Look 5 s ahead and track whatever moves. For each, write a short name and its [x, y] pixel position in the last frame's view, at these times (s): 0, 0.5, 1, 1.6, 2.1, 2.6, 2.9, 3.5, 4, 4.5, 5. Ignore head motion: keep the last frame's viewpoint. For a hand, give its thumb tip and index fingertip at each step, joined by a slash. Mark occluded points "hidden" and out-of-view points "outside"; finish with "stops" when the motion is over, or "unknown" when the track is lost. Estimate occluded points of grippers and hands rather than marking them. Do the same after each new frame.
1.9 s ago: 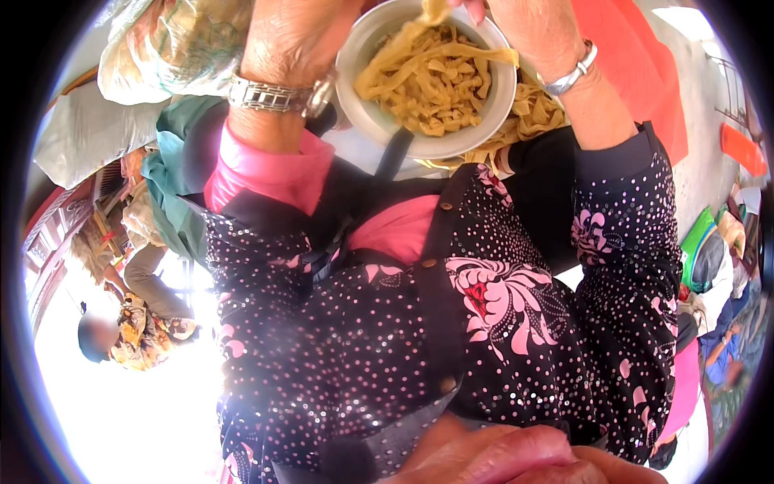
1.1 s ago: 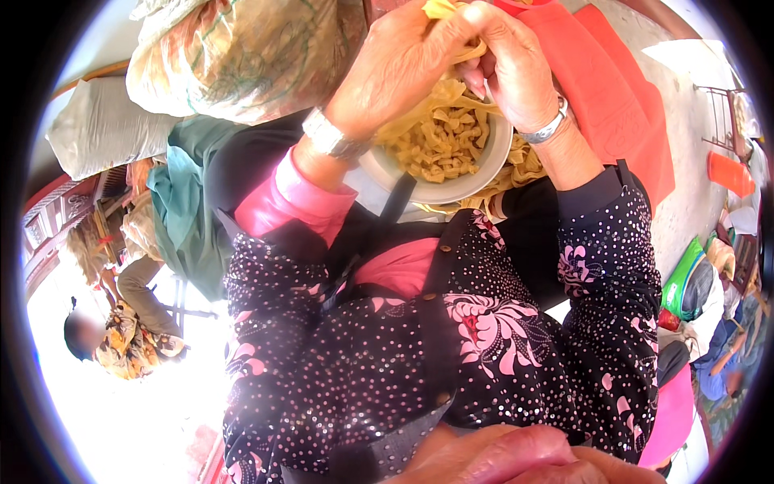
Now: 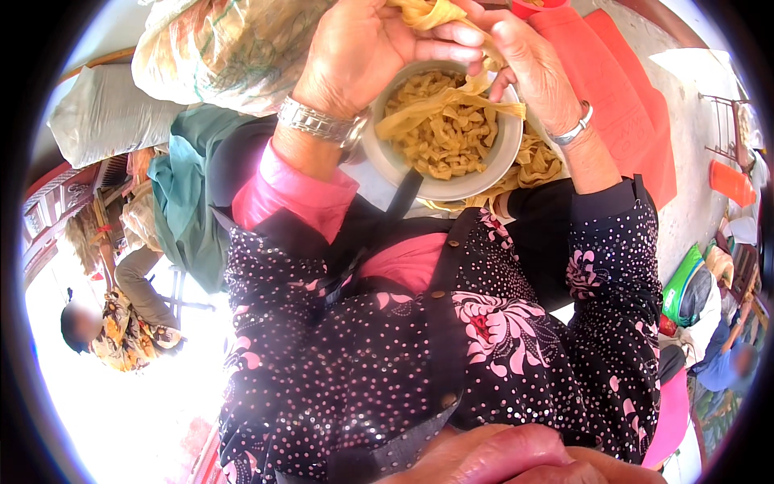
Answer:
long yellow tofu skin strip: [466, 54] [470, 45] [456, 38] [460, 34] [496, 4] [483, 30] [506, 29] [441, 79] [461, 75] [474, 64] [464, 45]
left hand: outside outside outside/[425, 6] outside outside outside [478, 41]/[467, 45] [453, 20]/[474, 51] [473, 47]/[475, 63] [460, 25]/[452, 21] [459, 1]/outside
right hand: [499, 23]/[468, 29] [490, 43]/[491, 68] [470, 49]/[475, 68] [479, 45]/[482, 64] outside outside outside [385, 157]/[397, 148] [499, 6]/[483, 16] [464, 7]/[459, 46] [493, 3]/[472, 29]

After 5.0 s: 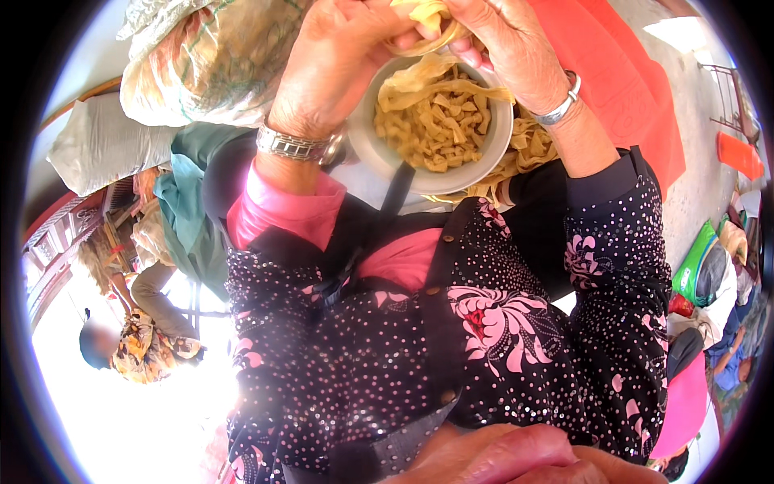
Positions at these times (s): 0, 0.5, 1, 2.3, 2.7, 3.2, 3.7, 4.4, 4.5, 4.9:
long yellow tofu skin strip: [429, 40] [430, 45] [428, 29] [421, 31] [422, 32] [475, 4] [457, 10] [464, 23] [465, 15] [464, 12]
left hand: outside [435, 3]/outside outside outside/[402, 8] outside/[381, 6] outside outside outside outside outside
right hand: outside/[438, 21] outside/[419, 14] outside [442, 41]/[443, 48] [433, 46]/[441, 64] outside outside outside outside outside

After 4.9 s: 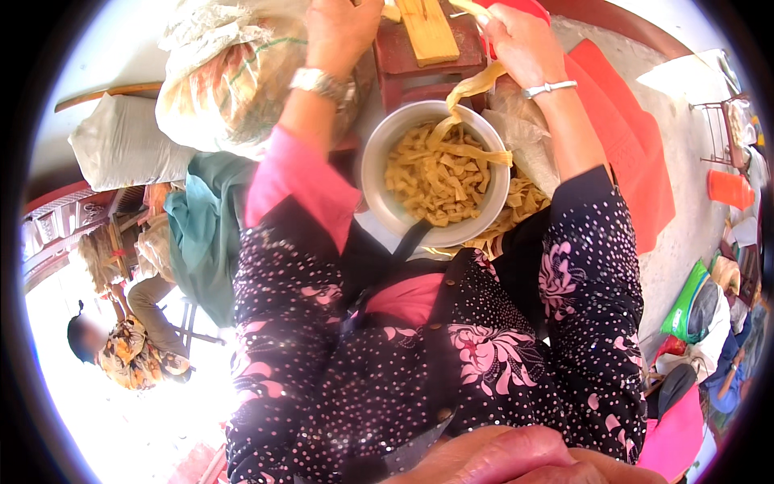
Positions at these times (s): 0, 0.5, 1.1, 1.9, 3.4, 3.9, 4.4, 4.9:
long yellow tofu skin strip: [474, 83] [475, 111] [446, 140] [447, 135] [452, 126] [459, 120] [440, 114] [450, 121]
left hand: outside/[360, 5] [448, 89]/[462, 135] [451, 116]/[459, 123] [446, 104]/[442, 95] [426, 64]/[478, 103] [388, 55]/[444, 84] [385, 51]/[446, 88] [454, 100]/[458, 106]
right hand: [477, 15]/[486, 26] [487, 50]/[471, 75] [478, 98]/[457, 113] [456, 99]/[445, 105] [537, 88]/[489, 93] [533, 101]/[513, 120] [458, 136]/[439, 137] [457, 135]/[450, 136]

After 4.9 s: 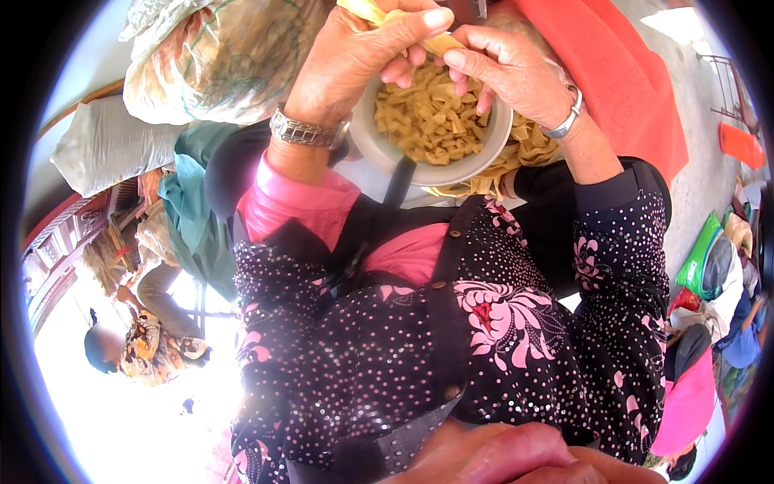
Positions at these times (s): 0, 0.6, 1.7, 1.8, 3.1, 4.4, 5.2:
long yellow tofu skin strip: [435, 41] outside [474, 8] [470, 8] [508, 99] [484, 37] [453, 43]
left hand: [437, 13]/[443, 24] outside outside outside/[408, 15] [457, 16]/[455, 4] [480, 11]/outside outside
right hand: [446, 56]/[438, 61] outside/[473, 19] outside outside outside/[457, 30] outside/[470, 19] outside

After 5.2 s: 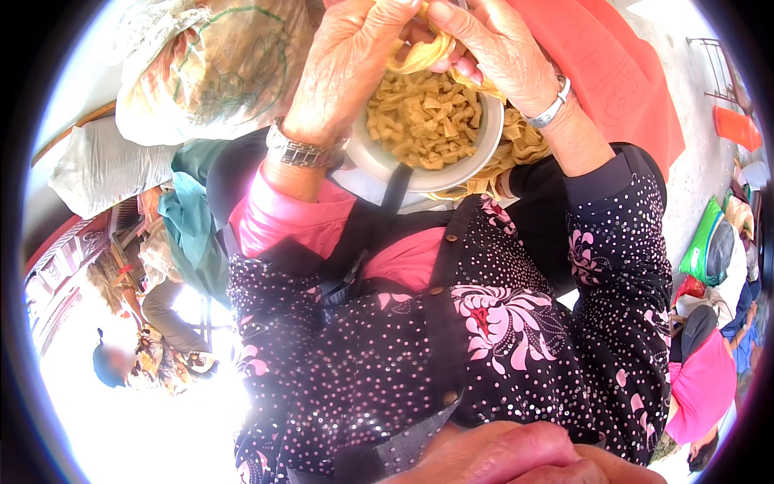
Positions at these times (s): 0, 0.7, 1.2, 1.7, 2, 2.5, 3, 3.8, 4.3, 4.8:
long yellow tofu skin strip: [426, 51] [406, 28] [392, 41] [398, 57] [398, 61] outside outside [379, 144] [356, 137] [377, 160]
left hand: outside outside outside/[382, 12] [384, 42]/[393, 47] [383, 45]/[390, 49] outside outside [365, 82]/[410, 95] [350, 130]/[354, 122] [364, 135]/[361, 129]
right hand: [432, 1]/outside [490, 25]/[484, 27] [437, 54]/[421, 55] [413, 69]/[408, 75] [411, 71]/[420, 85] outside outside [340, 250]/[341, 238] [367, 113]/[369, 120] [374, 134]/[384, 138]

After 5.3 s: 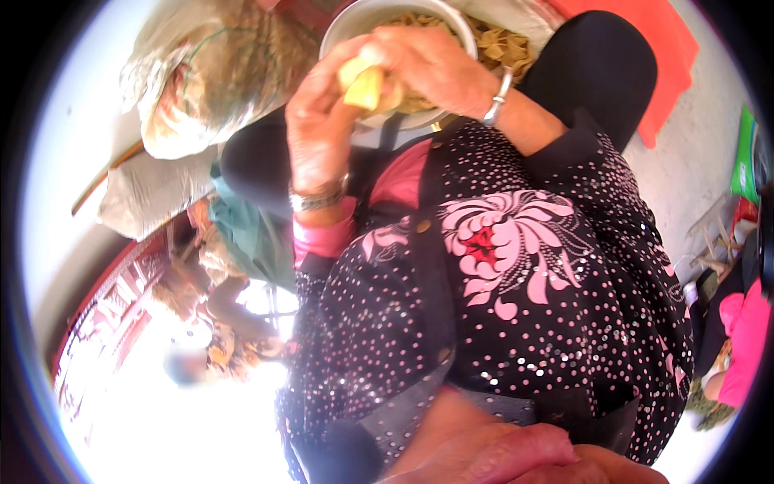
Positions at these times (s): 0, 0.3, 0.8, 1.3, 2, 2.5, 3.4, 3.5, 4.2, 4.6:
long yellow tofu skin strip: [366, 85] [381, 95] [389, 88] [397, 73] [378, 76] [361, 70] outside outside [399, 58] [373, 56]
left hand: [365, 87]/[352, 44] [384, 77]/[377, 43] [347, 60]/[406, 47] [288, 70]/[331, 52] [342, 64]/[376, 62] [314, 65]/[328, 60] outside outside [374, 51]/[403, 53] [368, 67]/[382, 75]
right hand: [371, 53]/[362, 66] [370, 55]/[364, 72] [405, 38]/[390, 39] [465, 61]/[464, 66] [414, 86]/[413, 81] [400, 64]/[420, 77] outside outside [353, 133]/[354, 120] [376, 70]/[379, 80]

